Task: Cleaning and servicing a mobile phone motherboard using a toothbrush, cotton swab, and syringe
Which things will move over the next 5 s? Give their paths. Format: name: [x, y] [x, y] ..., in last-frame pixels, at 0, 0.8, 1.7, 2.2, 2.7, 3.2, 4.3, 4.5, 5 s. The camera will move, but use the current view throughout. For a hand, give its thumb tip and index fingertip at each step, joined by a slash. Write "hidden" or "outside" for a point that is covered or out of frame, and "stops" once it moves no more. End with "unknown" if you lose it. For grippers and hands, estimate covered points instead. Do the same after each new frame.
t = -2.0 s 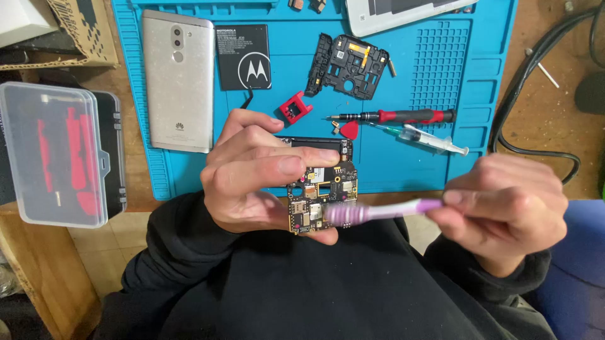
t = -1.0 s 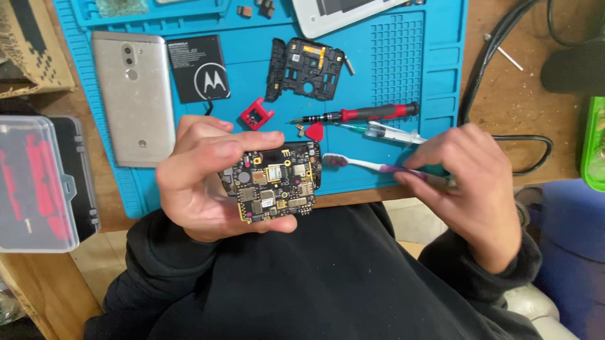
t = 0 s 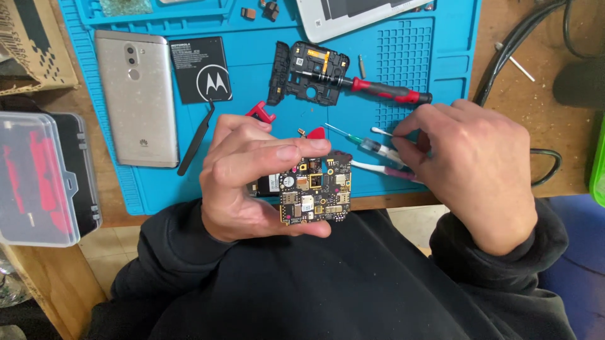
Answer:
phone motherboard: [315, 190] [310, 200] [309, 202] [309, 204] [309, 205] [309, 204] [310, 196] [303, 195] [301, 195]
white cotton swab: [391, 135] hidden [345, 193] [341, 197] [339, 211] [327, 210] [316, 223] [314, 223] [319, 220]
left hand: [331, 233]/[291, 157] [331, 241]/[292, 164] [328, 244]/[296, 166] [326, 245]/[292, 168] [326, 245]/[289, 169] [327, 243]/[290, 169] [328, 234]/[295, 155] [321, 237]/[276, 153] [323, 236]/[276, 153]
right hand: [404, 137]/[412, 138] [417, 167]/[419, 171] [348, 200]/[356, 183] [349, 204]/[354, 188] [348, 214]/[352, 199] [338, 218]/[342, 200] [334, 221]/[327, 205] [356, 215]/[327, 210] [347, 221]/[341, 212]

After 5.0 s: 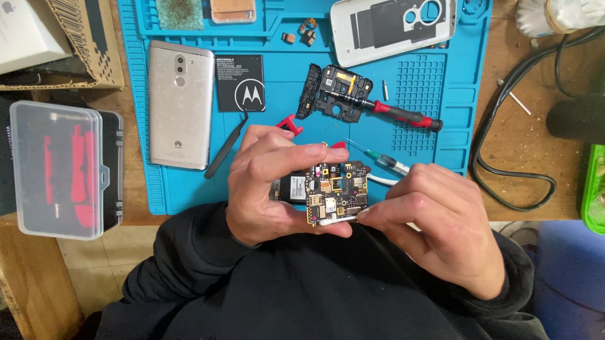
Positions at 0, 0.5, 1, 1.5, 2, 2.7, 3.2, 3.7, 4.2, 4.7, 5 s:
phone motherboard: [336, 193] [337, 195] [334, 198] [334, 197] [333, 198] [331, 193] [330, 189] [329, 191] [319, 176] [320, 178] [323, 182]
white cotton swab: [347, 219] [349, 222] [374, 223] [374, 222] [373, 218] [402, 213] [410, 152] [416, 141] stops
syringe with green needle hub: [397, 166] [397, 166] [397, 166] [397, 166] [397, 166] [397, 166] [397, 166] [397, 166] [397, 166] [414, 174] [463, 201]
left hand: [351, 233]/[317, 153] [350, 233]/[337, 159] [348, 237]/[316, 160] [349, 237]/[315, 160] [348, 238]/[314, 162] [347, 232]/[310, 153] [345, 230]/[310, 152] [346, 231]/[306, 154] [341, 215]/[305, 140] [342, 215]/[303, 141] [343, 222]/[302, 146]
right hand: [372, 220]/[366, 213] [372, 217]/[364, 216] [401, 230]/[388, 228] [394, 218]/[384, 215] [394, 211]/[382, 208] [418, 205]/[415, 206] [416, 168]/[419, 162] [404, 145]/[427, 127] [397, 174]/[434, 164] [401, 173]/[412, 167] [472, 215]/[488, 194]

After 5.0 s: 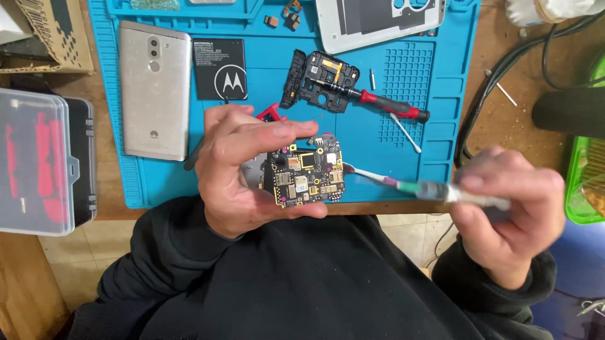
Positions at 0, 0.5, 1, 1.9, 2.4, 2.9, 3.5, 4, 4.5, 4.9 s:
phone motherboard: [307, 173] [310, 175] [310, 176] [303, 168] [303, 176] [301, 176] [299, 180] [295, 185] [295, 193] [297, 196]
purple and white toothbrush: [390, 182] [390, 182] [390, 182] [390, 182] [379, 154] [401, 165] [398, 209] [404, 212] [388, 215] [397, 213]
syringe with green needle hub: [452, 194] [447, 211] [443, 211] [400, 163] [415, 133] stops
left hand: [328, 214]/[284, 135] [328, 222]/[288, 140] [329, 218]/[286, 142] [326, 208]/[277, 137] [326, 217]/[278, 139] [325, 219]/[277, 138] [324, 219]/[279, 149] [315, 228]/[280, 158] [310, 236]/[274, 175] [315, 235]/[274, 181]
right hand: [459, 207]/[476, 185] [460, 227]/[487, 211] [454, 227]/[485, 214] [373, 168]/[400, 157] [386, 163]/[398, 154] [407, 160]/[414, 162] [408, 200]/[417, 197] [401, 205]/[412, 210] [389, 213]/[400, 211] [394, 208]/[409, 208]

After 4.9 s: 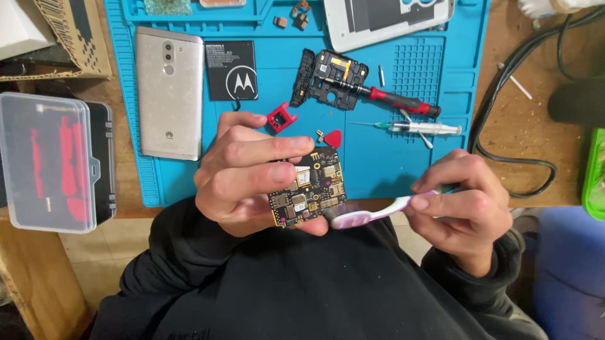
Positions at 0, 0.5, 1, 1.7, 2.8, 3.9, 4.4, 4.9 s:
phone motherboard: [307, 190] [306, 195] [309, 195] [312, 195] [319, 195] [328, 186] [329, 188] [328, 192]
purple and white toothbrush: [405, 202] [414, 200] [410, 204] [417, 209] [415, 204] [411, 187] [414, 191] [421, 174]
left hand: [326, 228]/[284, 175] [322, 236]/[279, 178] [327, 236]/[288, 176] [326, 239]/[289, 174] [337, 235]/[288, 155] [342, 225]/[307, 134] [341, 227]/[307, 135] [341, 231]/[303, 143]
right hand: [404, 203]/[419, 202] [412, 194]/[429, 197] [409, 206]/[422, 204] [416, 210]/[433, 208] [425, 197]/[433, 201] [417, 190]/[429, 184] [418, 195]/[433, 188] [425, 178]/[444, 176]

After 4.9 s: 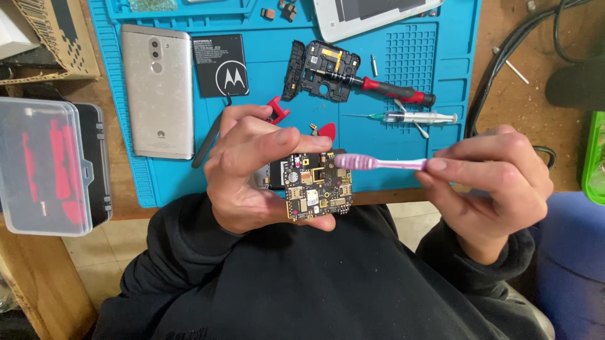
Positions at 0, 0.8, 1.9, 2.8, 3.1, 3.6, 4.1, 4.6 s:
phone motherboard: [319, 186] [321, 183] [320, 177] [287, 167] [314, 169] [325, 177] [327, 185] [325, 189]
purple and white toothbrush: [414, 164] [397, 162] [388, 157] [398, 155] stops
syringe with green needle hub: [420, 117] [420, 117] [420, 117] [420, 117] [420, 117] [440, 125] [443, 182] [422, 178]
left hand: [334, 224]/[290, 136] [338, 224]/[292, 130] [350, 203]/[323, 142] [317, 206]/[226, 105] [338, 201]/[288, 105] [346, 215]/[299, 117] [349, 225]/[300, 122] [348, 232]/[302, 129]
right hand: [418, 168]/[438, 165] [381, 180]/[377, 150] [356, 166]/[378, 142] [398, 155]/[410, 159] [405, 149]/[423, 140] [438, 130]/[447, 120] [473, 190]/[485, 173] [450, 188]/[464, 171]

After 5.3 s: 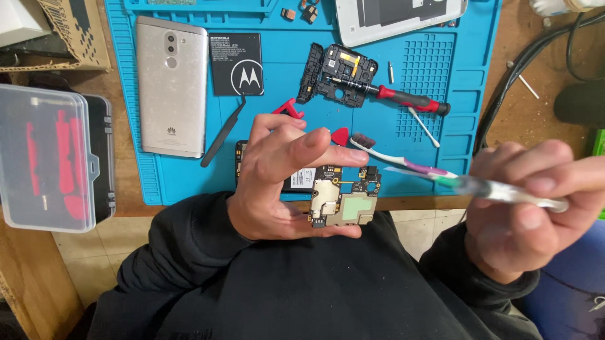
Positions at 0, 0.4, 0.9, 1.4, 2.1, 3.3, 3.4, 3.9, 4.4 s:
syringe with green needle hub: [501, 192] [488, 195] [471, 197] [451, 195] [438, 190] [491, 186] [489, 185] [444, 155] [421, 150]
left hand: [363, 238]/[326, 138] [363, 239]/[325, 133] [360, 240]/[323, 134] [362, 236]/[325, 131] [364, 242]/[329, 131] [360, 232]/[320, 129] stops
right hand: [527, 203]/[541, 192] [518, 207]/[536, 195] [499, 209]/[515, 194] [479, 205]/[495, 192] [466, 201]/[486, 188] [524, 194]/[533, 186] [522, 193]/[533, 184] [438, 162]/[463, 170] [413, 164]/[429, 165]

